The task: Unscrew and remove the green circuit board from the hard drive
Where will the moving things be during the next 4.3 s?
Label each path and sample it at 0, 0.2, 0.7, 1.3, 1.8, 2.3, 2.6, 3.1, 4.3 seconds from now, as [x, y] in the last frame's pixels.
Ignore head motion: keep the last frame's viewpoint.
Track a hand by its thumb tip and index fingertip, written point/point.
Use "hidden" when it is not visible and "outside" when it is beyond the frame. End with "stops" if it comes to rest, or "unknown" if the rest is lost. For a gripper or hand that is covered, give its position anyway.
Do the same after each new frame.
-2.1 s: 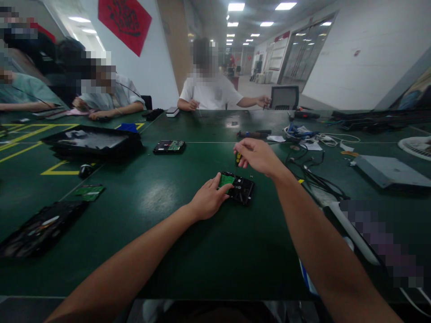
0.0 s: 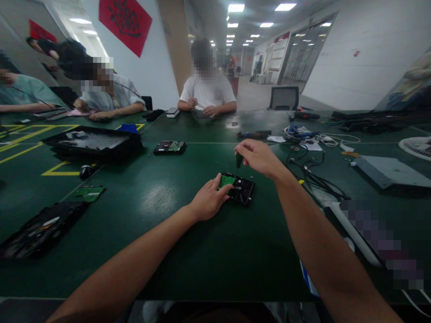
left hand: [228, 196]/[232, 187] [228, 197]/[232, 187] [228, 196]/[232, 186] [227, 194]/[229, 182] [228, 191]/[225, 178] [230, 184]/[225, 181] stops

